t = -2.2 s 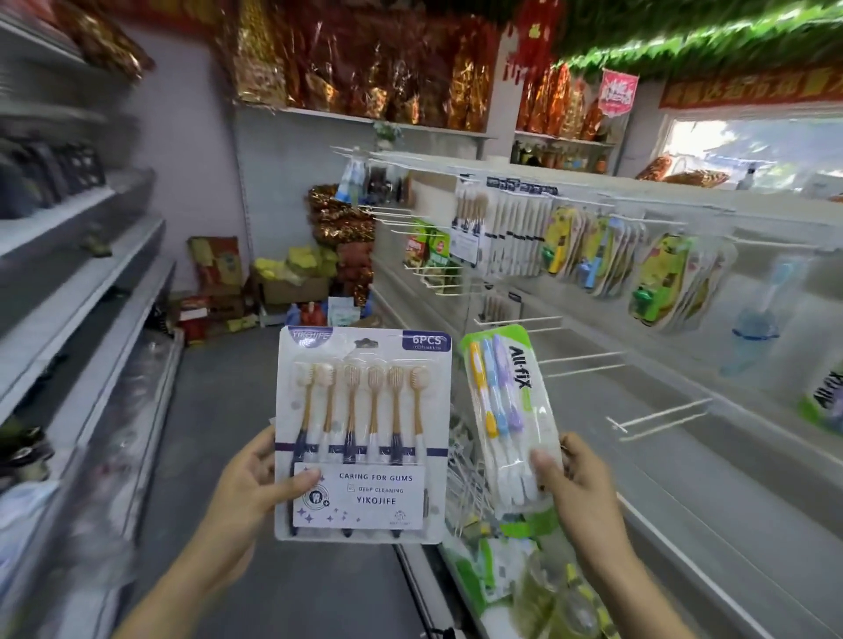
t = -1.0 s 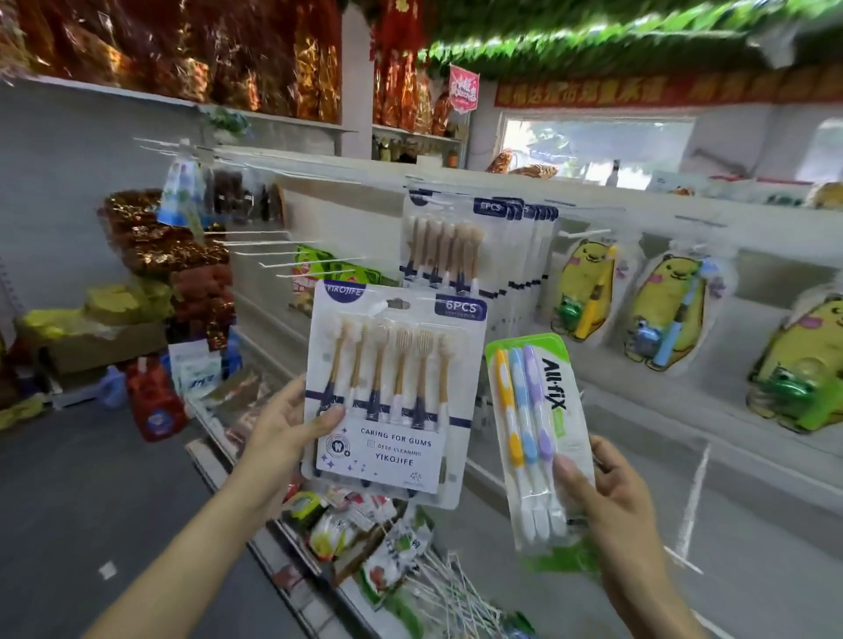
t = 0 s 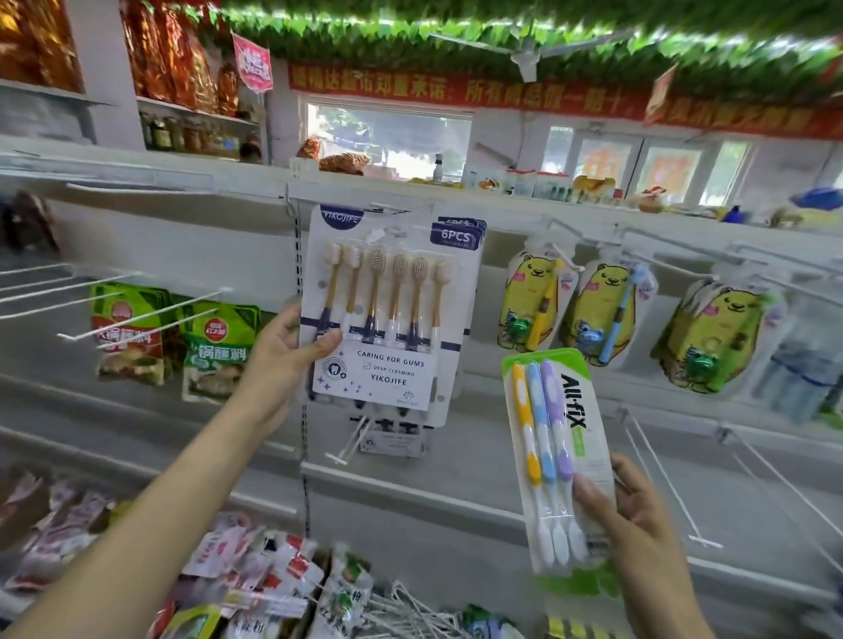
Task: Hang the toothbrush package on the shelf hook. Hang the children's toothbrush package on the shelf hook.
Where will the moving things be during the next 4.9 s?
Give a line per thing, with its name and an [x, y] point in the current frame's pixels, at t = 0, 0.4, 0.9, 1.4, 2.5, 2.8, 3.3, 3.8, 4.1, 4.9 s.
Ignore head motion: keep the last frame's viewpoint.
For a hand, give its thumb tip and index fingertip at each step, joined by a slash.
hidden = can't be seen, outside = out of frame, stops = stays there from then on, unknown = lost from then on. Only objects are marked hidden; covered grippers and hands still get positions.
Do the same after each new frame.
green All-fix toothbrush three-pack: [560, 464] [539, 473] [537, 497] [588, 558] outside outside outside outside outside outside
left hand: [342, 341]/[334, 307] [354, 336]/[346, 306] [350, 364]/[300, 312] [552, 524]/[557, 504] outside outside outside outside outside outside
right hand: [572, 475]/[570, 459] [563, 496]/[558, 476] [567, 515]/[559, 496] [623, 561]/[621, 538] outside outside outside outside outside outside

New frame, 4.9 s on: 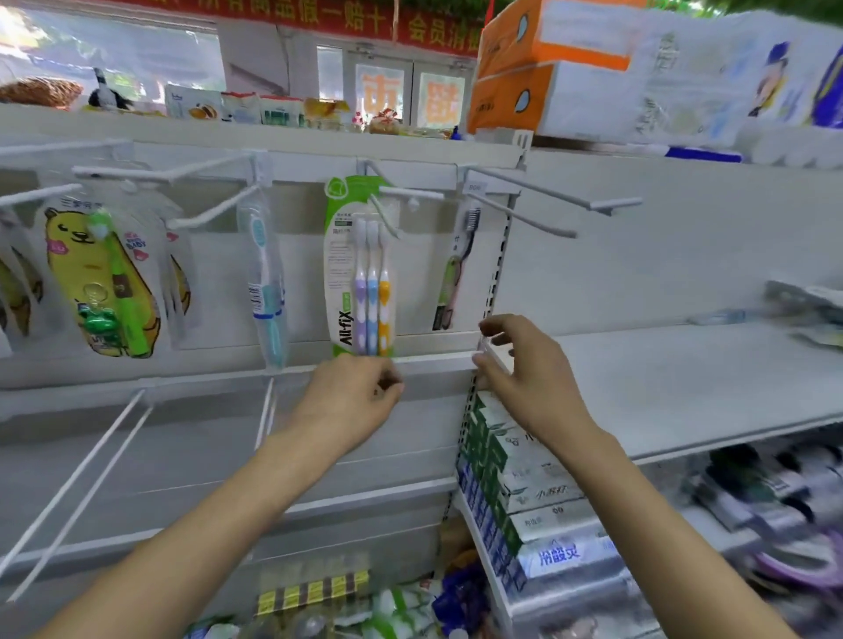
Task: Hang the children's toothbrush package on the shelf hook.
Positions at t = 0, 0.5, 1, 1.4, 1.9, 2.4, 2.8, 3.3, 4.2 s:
green All-fix toothbrush three-pack: [362, 274] [357, 300] stops
left hand: [400, 381]/[400, 380] [653, 452]/[643, 397] outside outside outside outside/[828, 316] outside/[811, 320] outside/[810, 292] outside
right hand: [478, 352]/[482, 324] [762, 468]/[760, 408] outside outside outside outside outside outside outside

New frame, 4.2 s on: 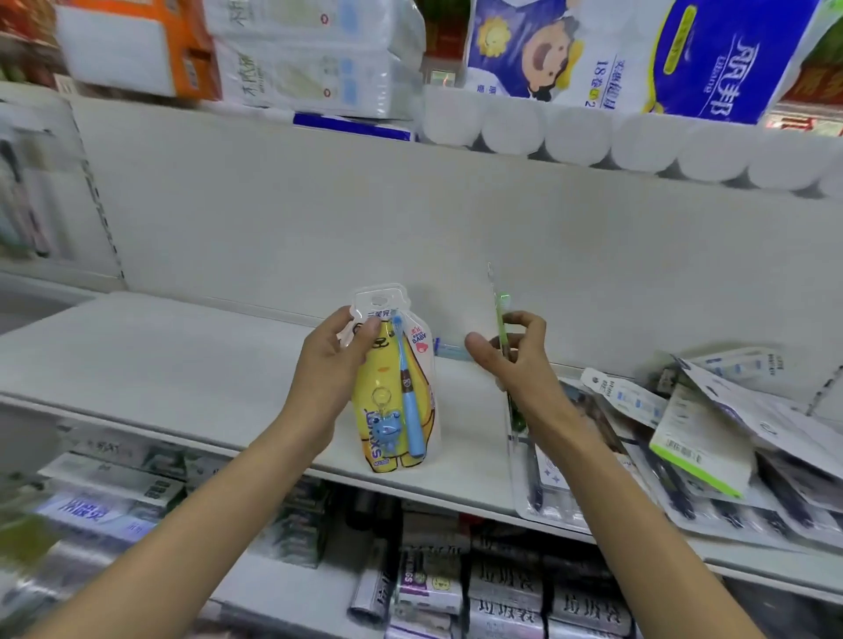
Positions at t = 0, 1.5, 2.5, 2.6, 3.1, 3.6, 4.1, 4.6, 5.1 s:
blue children's toothbrush in bear package: [391, 382] outside outside outside outside outside outside outside outside
green children's toothbrush in bear package: [506, 353] outside outside outside outside outside outside outside outside
left hand: [377, 316]/[388, 313] outside outside outside outside outside outside outside outside
right hand: [461, 326]/[500, 314] outside outside outside outside outside outside outside outside

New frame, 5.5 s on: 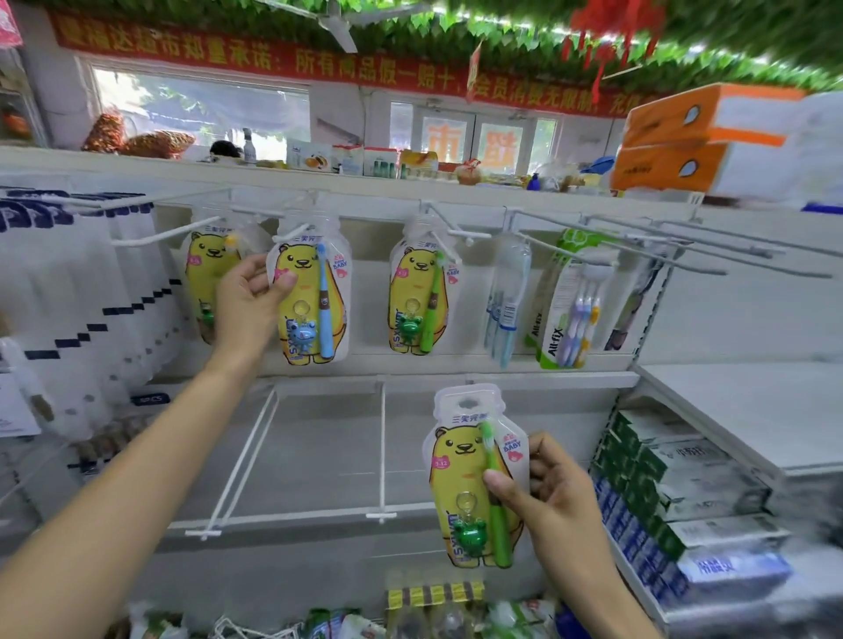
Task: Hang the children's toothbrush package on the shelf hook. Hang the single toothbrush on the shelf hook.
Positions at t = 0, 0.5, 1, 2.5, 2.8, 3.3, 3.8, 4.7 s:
green children's toothbrush in bear package: [476, 477] [503, 470] [474, 428] [462, 339] [450, 329] [434, 299] [432, 293] [436, 300]
left hand: [296, 276]/[290, 261] [299, 273]/[292, 270] [384, 435]/[388, 414] [419, 421]/[425, 402] [414, 400]/[419, 383] [413, 360]/[416, 346] [413, 358]/[416, 366] [568, 505]/[565, 448]
right hand: [485, 477]/[500, 468] [506, 471]/[520, 462] [482, 428]/[491, 415] [468, 333]/[470, 321] [455, 317]/[457, 308] [443, 291]/[445, 286] [444, 288]/[444, 290] [635, 523]/[642, 471]

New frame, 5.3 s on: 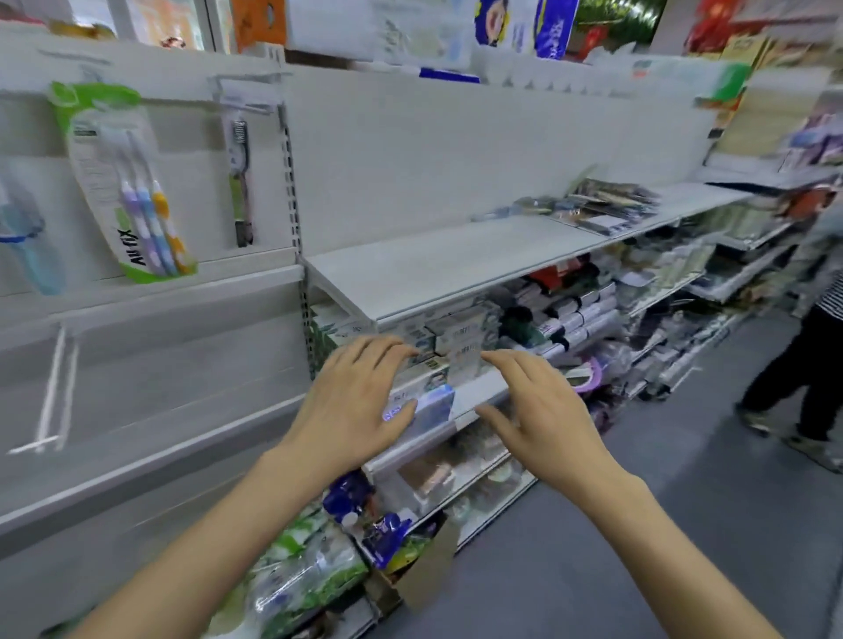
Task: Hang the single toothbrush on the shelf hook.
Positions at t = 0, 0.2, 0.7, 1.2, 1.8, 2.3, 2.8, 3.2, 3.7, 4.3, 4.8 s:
single blue toothbrush in clear case: [494, 213] [494, 213] [494, 213] [494, 213] [494, 213] [497, 220] [502, 198] [488, 213] [465, 289] [373, 347] [269, 332]
blue children's toothbrush in bear package: hidden [545, 201] [545, 201] [545, 201] [545, 201] [539, 204] [538, 179] [520, 190] [480, 242] [392, 280] [298, 260]
left hand: [414, 399]/[410, 352] [481, 377]/[477, 338] [527, 313]/[522, 285] [526, 243]/[522, 225] [509, 212]/[504, 196] [503, 215]/[498, 208] [515, 203]/[509, 192] [497, 224]/[492, 210] [474, 306]/[451, 291] [380, 370]/[339, 346] [260, 370]/[256, 304]
right hand: [480, 407]/[487, 356] [541, 391]/[545, 344] [570, 326]/[571, 295] [566, 254]/[567, 233] [559, 202]/[555, 186] [554, 202]/[546, 202] [544, 180]/[545, 179] [522, 189]/[526, 178] [491, 238]/[480, 226] [407, 280]/[391, 269] [304, 259]/[291, 246]

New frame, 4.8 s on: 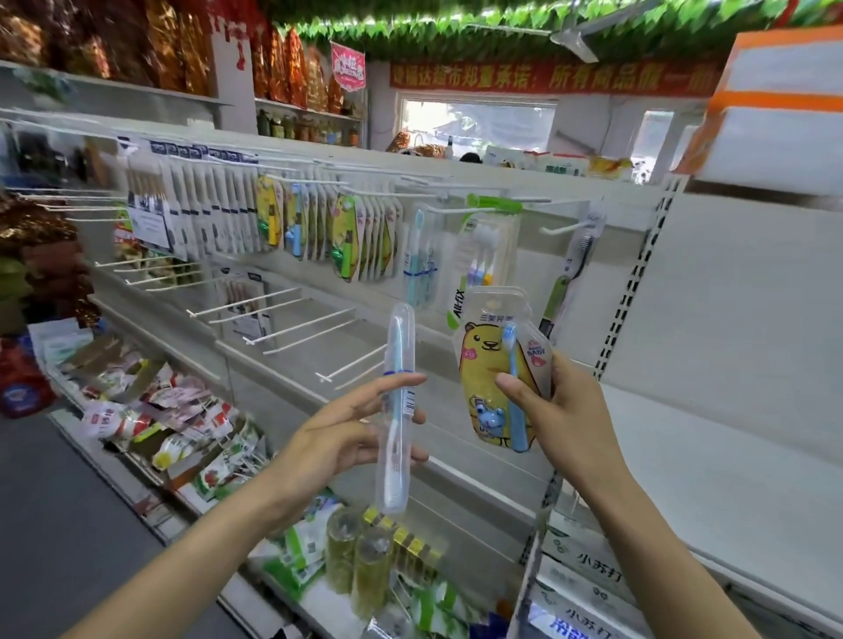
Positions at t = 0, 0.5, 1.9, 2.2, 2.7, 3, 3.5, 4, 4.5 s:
single blue toothbrush in clear case: [398, 406] [383, 357] [378, 269] [407, 264] [409, 258] stops
blue children's toothbrush in bear package: [503, 372] [470, 366] [415, 374] [421, 388] [386, 400] [344, 363] [270, 310] [212, 281] [185, 226]
left hand: [384, 430]/[420, 380] [380, 374]/[400, 326] [367, 239]/[386, 255] [401, 238]/[414, 252] [387, 304]/[391, 318] [320, 326]/[332, 332] [244, 352]/[256, 344] [184, 310]/[194, 296] [160, 255]/[171, 244]
right hand: [499, 373]/[499, 355] [459, 363]/[462, 348] [403, 371]/[417, 349] [410, 388]/[426, 366] [364, 382]/[400, 377] [336, 357]/[344, 339] [250, 299]/[252, 287] [200, 272]/[198, 260] [171, 217]/[165, 204]

